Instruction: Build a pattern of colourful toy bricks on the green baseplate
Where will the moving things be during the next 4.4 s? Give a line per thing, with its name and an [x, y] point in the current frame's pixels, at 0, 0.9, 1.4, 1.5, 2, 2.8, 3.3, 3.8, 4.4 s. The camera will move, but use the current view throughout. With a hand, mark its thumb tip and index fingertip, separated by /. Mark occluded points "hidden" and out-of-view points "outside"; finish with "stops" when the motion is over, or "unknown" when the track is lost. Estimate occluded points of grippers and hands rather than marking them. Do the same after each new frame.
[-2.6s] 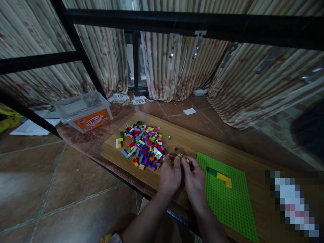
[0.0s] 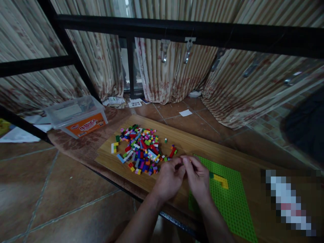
left hand: [184, 164]/[190, 163] [186, 166]/[188, 164] [184, 164]/[187, 161] [184, 165]/[188, 161] [182, 161]/[183, 159] [165, 160]/[167, 155] [161, 158]/[165, 152] [163, 156]/[167, 153] [173, 162]/[178, 157]
right hand: [183, 159]/[180, 158] [193, 154]/[188, 162] [186, 156]/[183, 162] [187, 156]/[183, 162] [189, 153]/[182, 157] [177, 160]/[172, 154] [185, 163]/[178, 154] [175, 161]/[172, 158] [175, 162]/[174, 157]

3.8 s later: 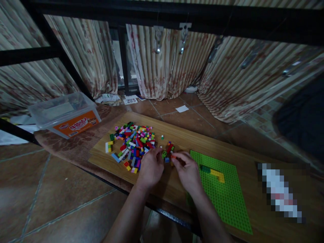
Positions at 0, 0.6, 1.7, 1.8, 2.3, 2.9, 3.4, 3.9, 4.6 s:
left hand: [160, 154]/[165, 150] [171, 159]/[176, 154] [136, 141]/[138, 141] [136, 141]/[137, 141] [145, 141]/[146, 147] [180, 157]/[179, 168] [170, 150]/[171, 153] [158, 145]/[158, 146] [131, 138]/[130, 136]
right hand: [173, 158]/[170, 155] [173, 159]/[172, 154] [152, 146]/[147, 145] [151, 146]/[146, 142] [151, 150]/[148, 150] [179, 166]/[178, 167] [182, 165]/[180, 164] [184, 166]/[180, 161] [175, 161]/[170, 157]

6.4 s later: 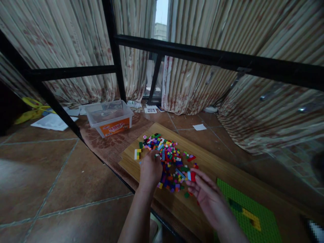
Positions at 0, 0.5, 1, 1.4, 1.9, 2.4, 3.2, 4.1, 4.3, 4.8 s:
light blue brick: [189, 175] [215, 189] [240, 208] [261, 226] [280, 237] [233, 202] hidden hidden hidden hidden
small red brick: [193, 176] [221, 191] hidden hidden hidden [261, 217] [207, 190] hidden hidden hidden
white brick: hidden hidden hidden hidden hidden hidden hidden hidden [184, 160] [198, 176]
left hand: [158, 157]/[161, 152] [213, 194]/[221, 187] [239, 214]/[243, 208] [262, 234]/[265, 228] outside/[287, 240] [238, 208]/[236, 202] [185, 182]/[184, 173] [204, 177]/[209, 173] [198, 173]/[201, 168] [195, 174]/[193, 170]
right hand: [196, 177]/[192, 170] [220, 193]/[213, 187] [251, 209]/[238, 203] [274, 231]/[260, 224] [293, 241]/[281, 235] [260, 221]/[256, 214] [209, 196]/[204, 184] [179, 163]/[175, 158] [186, 164]/[182, 161] [201, 179]/[196, 178]

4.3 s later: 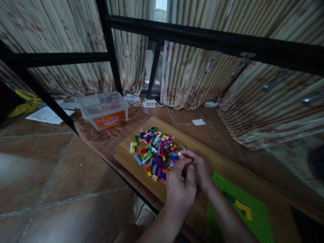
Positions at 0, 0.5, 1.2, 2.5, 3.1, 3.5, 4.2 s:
white brick: [180, 154] [191, 169] [197, 177] hidden [199, 170] hidden hidden
red brick: hidden [188, 166] [194, 169] [203, 173] hidden hidden hidden
left hand: [192, 166]/[195, 162] [189, 167]/[188, 163] [201, 171]/[199, 174] [210, 178]/[209, 176] [173, 161]/[174, 162] [165, 158]/[166, 154] [168, 157]/[168, 154]
right hand: [181, 157]/[178, 154] [195, 172]/[190, 171] [207, 169]/[203, 171] [209, 172]/[205, 177] [195, 169]/[193, 169] [184, 160]/[182, 158] [178, 164]/[178, 160]

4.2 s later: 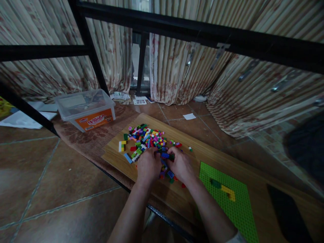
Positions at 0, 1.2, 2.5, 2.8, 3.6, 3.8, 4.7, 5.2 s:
dark blue brick: [165, 156] [214, 188] [228, 195] [221, 190] [217, 188] stops
left hand: [157, 153]/[158, 150] [214, 186]/[213, 182] [210, 184]/[210, 180] [211, 186]/[212, 182] [212, 188]/[213, 184] [213, 189]/[214, 185] [217, 193]/[213, 177] [216, 193]/[213, 179]
right hand: [168, 159]/[167, 155] [216, 195]/[212, 188] [231, 201]/[229, 197] [226, 196]/[222, 191] [224, 197]/[221, 191] [221, 195]/[217, 192] [243, 203]/[239, 195] [243, 201]/[237, 194]

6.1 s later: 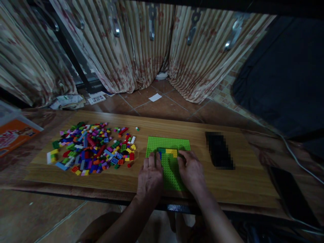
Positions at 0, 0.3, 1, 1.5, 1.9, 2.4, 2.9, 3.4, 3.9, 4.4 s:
dark blue brick: [160, 155] [159, 156] [161, 155] [176, 162] stops
left hand: [159, 167]/[158, 154] [160, 167]/[158, 154] [160, 160]/[158, 159] [175, 167]/[171, 167] [177, 169]/[173, 166] [172, 167]/[172, 163] [173, 167]/[173, 161] [172, 167]/[175, 162] [170, 167]/[176, 160] [151, 152]/[154, 146]
right hand: [180, 158]/[178, 152] [179, 157]/[178, 150] [181, 157]/[180, 151] [183, 157]/[181, 154] [181, 159]/[180, 162] [178, 159]/[177, 163] [179, 159]/[177, 163] [179, 159]/[177, 164] [182, 158]/[180, 162] [180, 159]/[179, 148]

